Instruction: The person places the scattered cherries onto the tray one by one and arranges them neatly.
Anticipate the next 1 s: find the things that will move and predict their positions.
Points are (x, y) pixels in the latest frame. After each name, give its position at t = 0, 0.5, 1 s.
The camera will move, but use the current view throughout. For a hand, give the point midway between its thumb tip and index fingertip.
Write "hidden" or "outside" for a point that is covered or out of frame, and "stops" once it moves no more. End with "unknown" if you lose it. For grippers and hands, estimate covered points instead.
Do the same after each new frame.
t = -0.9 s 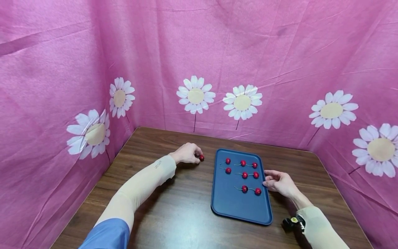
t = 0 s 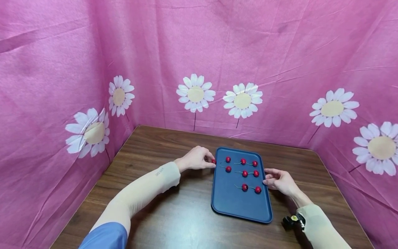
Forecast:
red cherry: (214, 162) (227, 177) (229, 184)
left hand: (219, 166) (233, 182) (234, 190)

